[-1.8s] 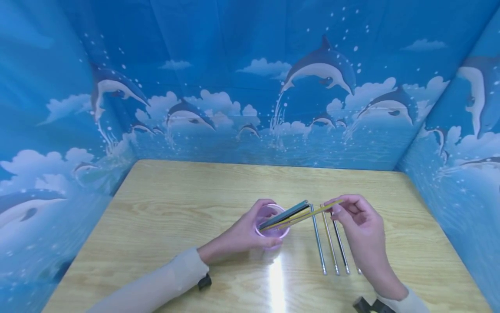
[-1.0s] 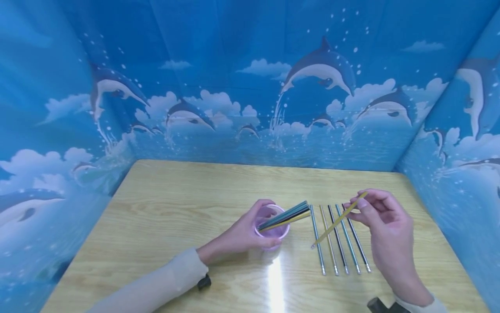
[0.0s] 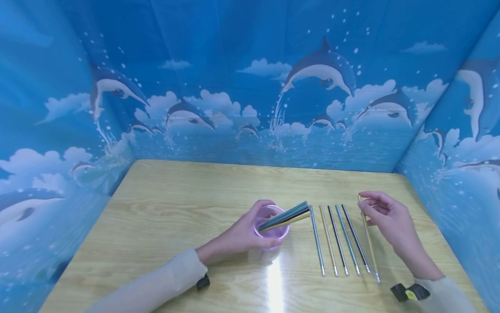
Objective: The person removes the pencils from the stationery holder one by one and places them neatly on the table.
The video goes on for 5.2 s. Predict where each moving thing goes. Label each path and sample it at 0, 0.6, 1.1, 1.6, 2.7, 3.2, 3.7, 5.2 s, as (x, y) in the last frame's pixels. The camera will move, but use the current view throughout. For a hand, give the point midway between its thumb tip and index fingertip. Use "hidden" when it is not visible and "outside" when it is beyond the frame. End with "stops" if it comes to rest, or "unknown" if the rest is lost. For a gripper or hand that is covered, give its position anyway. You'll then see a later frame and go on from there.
yellow pencil: (285, 222) (285, 222) (285, 222) (285, 222) (285, 222) (287, 223) (298, 221) (363, 216)
right hand: (360, 198) (356, 204) (351, 207) (352, 207) (327, 217) (304, 221) (307, 219) (379, 193)

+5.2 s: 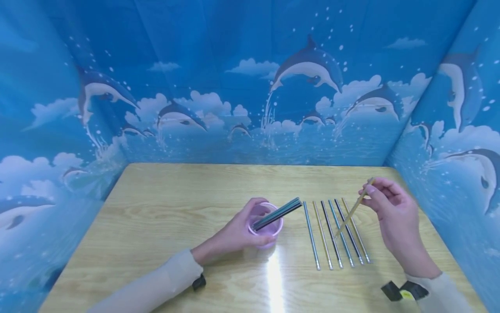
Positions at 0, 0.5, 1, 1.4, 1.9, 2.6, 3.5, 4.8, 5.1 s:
yellow pencil: (353, 210) (369, 220) (367, 229) stops
black pencil: (279, 217) (279, 217) (279, 217) (279, 217) (279, 217) (279, 217) (279, 217) (289, 214) (308, 207)
right hand: (368, 186) (363, 186) (355, 198) (353, 202) (354, 201) (349, 197) (312, 206) (309, 205) (331, 195)

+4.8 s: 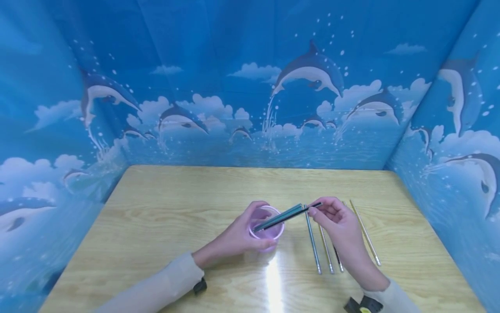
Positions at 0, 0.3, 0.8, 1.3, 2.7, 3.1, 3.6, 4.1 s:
black pencil: (291, 217) (309, 210) (335, 210) (355, 211) (375, 232) stops
right hand: (311, 207) (333, 198) (358, 190) (367, 185) (361, 204) (360, 204) (363, 203) (355, 201)

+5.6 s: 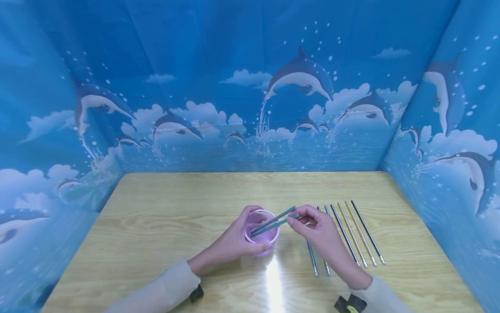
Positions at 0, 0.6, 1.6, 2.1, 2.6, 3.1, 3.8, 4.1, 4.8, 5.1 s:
teal pencil: (276, 225) (281, 225) (328, 210) (364, 211) (377, 224) (378, 227) (376, 231) (373, 230) stops
right hand: (288, 219) (297, 218) (353, 200) (380, 190) (372, 191) (368, 198) (364, 203) (363, 204) (366, 195) (358, 197)

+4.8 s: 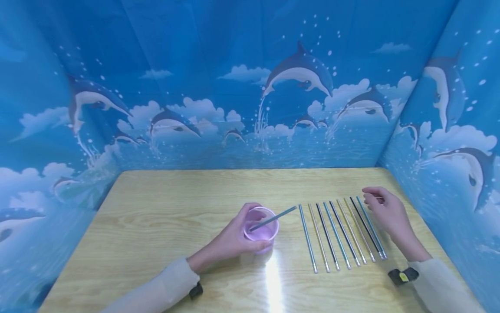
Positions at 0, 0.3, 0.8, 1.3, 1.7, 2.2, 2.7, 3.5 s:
teal pencil: (273, 218) (273, 218) (273, 218) (273, 219) (279, 215) (313, 205) (361, 203) (379, 224)
right hand: (365, 192) (357, 194) (306, 208) (286, 213) (294, 208) (334, 192) (371, 181) (368, 195)

